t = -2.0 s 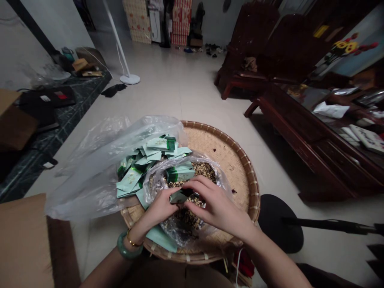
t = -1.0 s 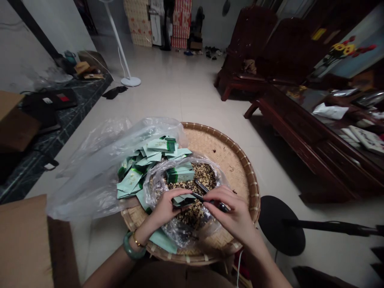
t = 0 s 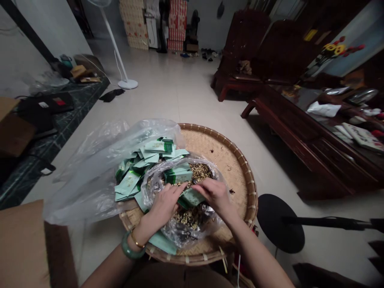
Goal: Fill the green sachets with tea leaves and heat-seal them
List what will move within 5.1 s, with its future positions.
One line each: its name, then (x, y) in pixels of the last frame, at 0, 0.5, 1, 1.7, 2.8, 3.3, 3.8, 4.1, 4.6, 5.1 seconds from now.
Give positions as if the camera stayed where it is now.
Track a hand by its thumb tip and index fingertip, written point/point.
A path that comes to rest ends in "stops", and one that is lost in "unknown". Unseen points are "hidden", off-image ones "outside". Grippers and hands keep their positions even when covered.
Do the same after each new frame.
green tea sachet: (191, 198) (192, 198) (188, 210) (183, 204) (184, 209) (185, 211) (185, 206) (183, 208) (184, 205) (185, 205)
black handheld heat sealer: hidden hidden hidden (212, 187) (201, 197) (200, 197) (206, 189) (200, 195) (203, 193) (208, 193)
left hand: (178, 201)/(189, 185) (190, 209)/(191, 204) (196, 215)/(195, 209) (190, 207)/(188, 199) (192, 213)/(193, 204) (192, 214)/(191, 207) (192, 211)/(191, 205) (193, 211)/(189, 207) (192, 209)/(190, 204) (193, 210)/(192, 200)
right hand: (194, 187)/(195, 190) (198, 179)/(200, 188) (193, 186)/(196, 194) (215, 196)/(212, 184) (208, 208)/(200, 192) (206, 205)/(197, 197) (210, 198)/(203, 188) (204, 202)/(197, 198) (207, 200)/(201, 191) (206, 196)/(205, 184)

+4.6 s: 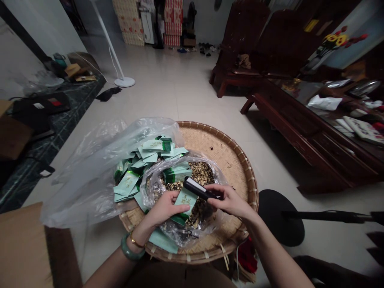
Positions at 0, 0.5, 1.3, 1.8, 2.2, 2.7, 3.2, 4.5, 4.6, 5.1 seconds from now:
green tea sachet: (184, 205) (185, 204) (147, 189) (141, 153) hidden hidden hidden hidden hidden hidden
black handheld heat sealer: (203, 191) (208, 192) (199, 200) (198, 197) (213, 202) stops
left hand: (192, 209)/(190, 204) (193, 210)/(192, 200) (148, 166)/(148, 175) (141, 108)/(134, 104) (179, 159)/(181, 157) (175, 161)/(181, 156) (176, 142)/(175, 126) (185, 189)/(185, 187) (185, 190)/(185, 187) (179, 202)/(183, 198)
right hand: (207, 200)/(201, 190) (206, 195)/(205, 183) (200, 188)/(195, 184) (202, 189)/(198, 185) (189, 177)/(185, 169) (187, 177)/(184, 163) (188, 174)/(185, 161) (191, 187)/(186, 176) (191, 189)/(185, 180) (196, 199)/(192, 199)

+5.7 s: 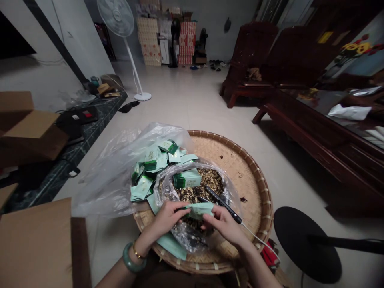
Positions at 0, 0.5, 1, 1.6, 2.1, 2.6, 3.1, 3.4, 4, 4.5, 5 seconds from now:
green tea sachet: (199, 210) (196, 214) (191, 217) (189, 218) (174, 202) (172, 200) (174, 201) (174, 197) (171, 197) (172, 197) (176, 198)
left hand: (189, 210)/(193, 206) (190, 219)/(194, 199) (187, 223)/(194, 208) (191, 224)/(197, 211) (178, 208)/(175, 193) (177, 204)/(174, 191) (179, 205)/(177, 192) (178, 202)/(176, 189) (176, 201)/(174, 188) (177, 202)/(175, 188) (180, 203)/(178, 189)
right hand: (202, 216)/(198, 215) (202, 213)/(192, 217) (192, 220)/(195, 232) (201, 220)/(193, 221) (209, 202)/(205, 191) (184, 219)/(184, 191) (187, 219)/(184, 197) (196, 202)/(191, 185) (194, 201)/(189, 183) (185, 215)/(181, 187) (199, 192)/(196, 190)

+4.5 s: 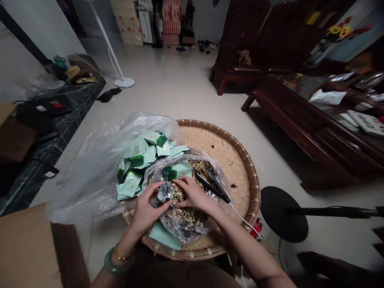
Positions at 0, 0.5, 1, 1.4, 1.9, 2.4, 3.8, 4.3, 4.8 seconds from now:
green tea sachet: (163, 194) (167, 194) (177, 194) (186, 191) (183, 192) (182, 193) (165, 189) (181, 188) (181, 190)
left hand: (168, 198)/(165, 184) (172, 199)/(169, 184) (178, 199)/(177, 185) (185, 196)/(187, 183) (184, 197)/(184, 183) (186, 198)/(185, 184) (173, 190)/(168, 176) (183, 193)/(182, 175) (186, 193)/(183, 176)
right hand: (178, 208)/(172, 181) (190, 186)/(187, 183) (201, 178)/(196, 180) (217, 174)/(204, 170) (204, 186)/(190, 174) (193, 200)/(188, 182) (178, 200)/(173, 192) (198, 185)/(191, 181) (194, 197)/(190, 188)

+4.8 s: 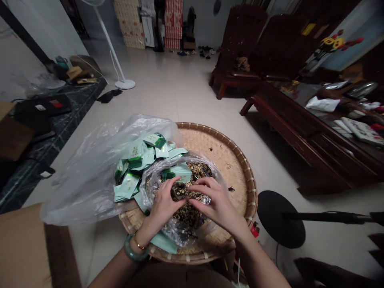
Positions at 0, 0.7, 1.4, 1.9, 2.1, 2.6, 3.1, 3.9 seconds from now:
green tea sachet: (179, 192) (177, 196) (178, 196) (183, 202) (182, 204) (187, 206) (185, 199) (185, 207)
left hand: (184, 195)/(181, 178) (182, 200)/(183, 189) (183, 201)/(183, 188) (170, 201)/(185, 195) (182, 212)/(187, 196) (191, 211)/(189, 194) (186, 217)/(188, 206) (187, 192)/(184, 200)
right hand: (191, 199)/(187, 190) (197, 193)/(196, 189) (194, 197)/(189, 186) (193, 209)/(197, 215) (196, 207)/(196, 212) (193, 192)/(194, 196) (197, 188)/(198, 193) (187, 194)/(189, 195)

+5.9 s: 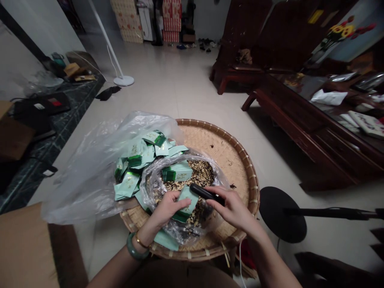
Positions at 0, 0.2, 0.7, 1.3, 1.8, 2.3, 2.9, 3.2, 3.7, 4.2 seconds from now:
green tea sachet: (185, 204) (185, 203) (187, 209) (187, 209) (187, 208) (185, 200) (184, 211) (181, 205) (149, 145) (149, 145)
black handheld heat sealer: (207, 194) (208, 193) (200, 195) (202, 193) (202, 192) (211, 180) (218, 190) stops
left hand: (193, 201)/(191, 205) (191, 199)/(190, 202) (195, 207)/(195, 204) (196, 205)/(194, 207) (196, 206)/(192, 209) (193, 198)/(193, 195) (189, 189)/(189, 194) (179, 182)/(182, 185) (170, 176)/(172, 168) (173, 178)/(175, 176)
right hand: (206, 200)/(201, 189) (209, 199)/(204, 187) (200, 202)/(195, 191) (202, 200)/(198, 188) (201, 199)/(197, 188) (209, 185)/(211, 174) (191, 193)/(192, 199) (199, 185)/(192, 190) (192, 178)/(189, 167) (191, 176)/(187, 178)

